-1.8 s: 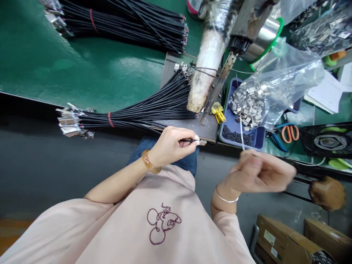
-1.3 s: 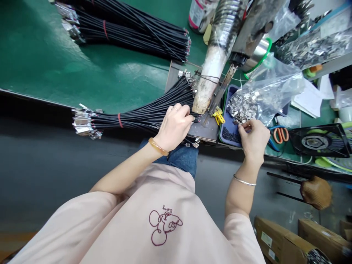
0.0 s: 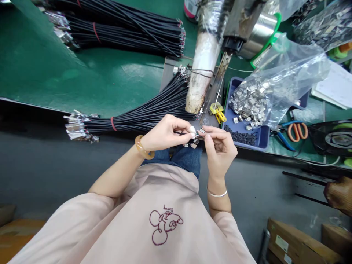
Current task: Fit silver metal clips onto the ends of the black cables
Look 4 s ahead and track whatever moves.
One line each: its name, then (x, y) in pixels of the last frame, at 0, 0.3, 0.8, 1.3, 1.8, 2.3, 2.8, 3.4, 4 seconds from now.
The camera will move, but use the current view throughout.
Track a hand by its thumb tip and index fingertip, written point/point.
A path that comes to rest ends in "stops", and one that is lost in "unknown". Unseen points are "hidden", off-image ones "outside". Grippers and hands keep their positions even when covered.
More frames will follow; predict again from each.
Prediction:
black cable: (180, 133) (182, 132) (182, 128) (184, 126) (184, 127) (184, 128) (182, 125) (185, 127) (185, 131)
left hand: (194, 136)/(193, 142) (194, 136)/(193, 140) (193, 129)/(193, 136) (195, 127)/(195, 132) (193, 128)/(192, 136) (194, 128)/(196, 134) (195, 127)/(197, 131) (194, 128)/(198, 130) (193, 133)/(198, 136)
right hand: (206, 136)/(206, 136) (207, 138)/(208, 139) (203, 138)/(202, 139) (201, 135)/(200, 137) (200, 137)/(199, 140) (203, 134)/(202, 136) (202, 135)/(201, 137) (202, 131)/(201, 133) (203, 135)/(203, 137)

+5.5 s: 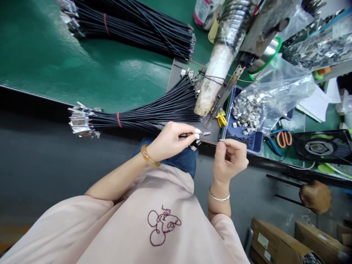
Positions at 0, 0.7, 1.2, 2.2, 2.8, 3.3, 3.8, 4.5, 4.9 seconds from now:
black cable: (185, 135) (189, 139) (187, 134) (188, 134) (188, 132) (190, 131) stops
silver metal clip: (206, 133) (206, 143) (200, 141) (205, 132) (205, 136) (205, 133) stops
left hand: (199, 137)/(200, 139) (201, 145)/(200, 148) (197, 138)/(199, 140) (195, 138)/(192, 140) (199, 134)/(200, 137) (201, 134)/(199, 137) (200, 132)/(198, 135) stops
right hand: (216, 142)/(217, 141) (244, 134)/(242, 139) (245, 131)/(245, 133) (206, 133)/(201, 139) (233, 140)/(236, 136) (211, 133)/(211, 135) (208, 138)/(209, 137) (208, 132)/(209, 136) (209, 131)/(207, 134)

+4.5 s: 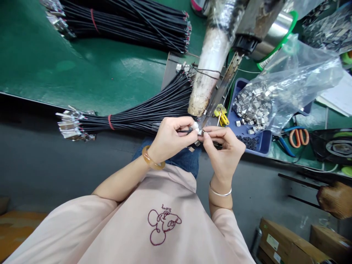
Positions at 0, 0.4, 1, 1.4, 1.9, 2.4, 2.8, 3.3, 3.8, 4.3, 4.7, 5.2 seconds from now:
black cable: hidden hidden hidden hidden (191, 127) (183, 134) (183, 136) (184, 135) (183, 133) (184, 130) stops
silver metal clip: (201, 133) (201, 133) (200, 141) hidden hidden hidden hidden hidden hidden hidden hidden hidden
silver metal clip: hidden hidden hidden hidden hidden (205, 138) (199, 134) (203, 134) (202, 135) (203, 130) stops
left hand: (197, 133)/(194, 137) (197, 131)/(195, 136) (194, 139)/(194, 143) (189, 131)/(192, 132) (189, 128)/(192, 131) (195, 137)/(194, 141) (195, 138)/(194, 142) (196, 137)/(195, 142) (196, 137)/(197, 140) (197, 131)/(196, 138) stops
right hand: (205, 134)/(205, 138) (206, 133)/(203, 136) (232, 140)/(232, 142) (245, 131)/(249, 136) (243, 127)/(245, 131) (208, 140)/(209, 144) (200, 138)/(197, 139) (210, 144)/(207, 144) (206, 145)/(206, 144) (203, 137)/(202, 139) stops

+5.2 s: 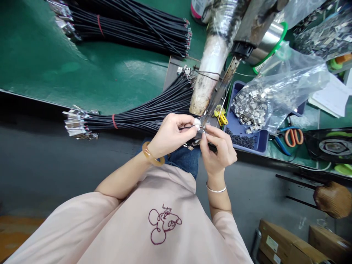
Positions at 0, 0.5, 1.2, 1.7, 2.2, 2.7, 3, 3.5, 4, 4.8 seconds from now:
right hand: (202, 135)/(203, 138) (202, 137)/(202, 140) (205, 134)/(204, 138) (204, 134)/(204, 136) (206, 135)/(205, 139) (207, 134)/(206, 138) (205, 137)/(205, 140) (218, 138)/(220, 134) (205, 137)/(205, 139) (205, 139)/(207, 142)

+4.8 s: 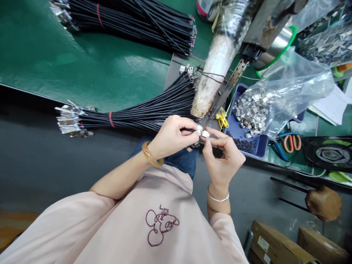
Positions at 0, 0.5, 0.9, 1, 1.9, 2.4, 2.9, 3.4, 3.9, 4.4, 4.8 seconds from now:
black cable: (188, 131) (185, 133) (181, 133) (180, 133) (183, 132) (185, 136) (180, 136) (181, 141) (185, 138) stops
silver metal clip: (206, 134) (203, 136) (202, 136) (201, 135) (205, 135) (206, 139) (202, 135) (202, 143) (203, 142) (202, 135) (202, 133)
thin solder wire: (225, 117) (223, 119) hidden hidden hidden hidden (224, 140) (226, 124) (253, 92) (222, 110) hidden
left hand: (198, 135)/(201, 139) (195, 138)/(196, 142) (195, 135)/(197, 137) (195, 135)/(199, 136) (196, 134)/(198, 133) (196, 137)/(194, 139) (191, 139)/(190, 147) (194, 148)/(197, 146) (198, 141)/(189, 149) (194, 140)/(193, 141) (193, 140)/(191, 141)
right hand: (205, 142)/(207, 146) (205, 141)/(204, 142) (204, 140)/(205, 144) (205, 140)/(205, 143) (202, 140)/(202, 142) (205, 143)/(208, 147) (203, 154)/(204, 153) (221, 144)/(216, 146) (240, 137)/(240, 139) (206, 138)/(204, 139) (206, 135)/(201, 141)

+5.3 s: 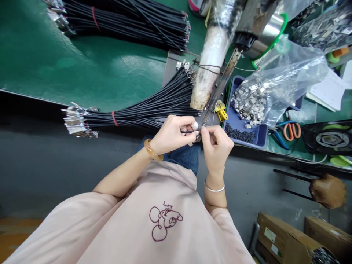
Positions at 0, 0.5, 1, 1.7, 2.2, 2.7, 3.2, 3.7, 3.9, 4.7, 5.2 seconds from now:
black cable: hidden hidden hidden hidden hidden hidden (194, 120) (192, 127) (192, 129) (185, 130) (184, 129)
silver metal clip: (203, 125) (204, 127) (205, 126) (202, 126) (203, 127) (204, 141) hidden hidden hidden hidden hidden
silver metal clip: hidden hidden hidden hidden hidden hidden hidden hidden (247, 123) (201, 129) (210, 127)
thin solder wire: hidden hidden hidden (214, 110) (219, 108) (242, 127) (255, 134) (249, 83) (239, 90) hidden hidden
left hand: (193, 135)/(192, 136) (194, 135)/(192, 137) (200, 129)/(200, 130) (199, 125)/(198, 130) (199, 127)/(196, 132) (198, 136)/(196, 140) (192, 120)/(193, 122) (191, 126)/(193, 130) (193, 128)/(197, 131) (198, 131)/(196, 137) (198, 131)/(194, 138)
right hand: (203, 129)/(202, 136) (201, 131)/(200, 140) (238, 135)/(243, 131) (206, 127)/(207, 130) (207, 129)/(210, 134) (257, 138)/(251, 138) (265, 152)/(262, 157) (247, 126)/(247, 129) (245, 124)/(249, 130) (202, 133)/(201, 135) (212, 135)/(210, 134)

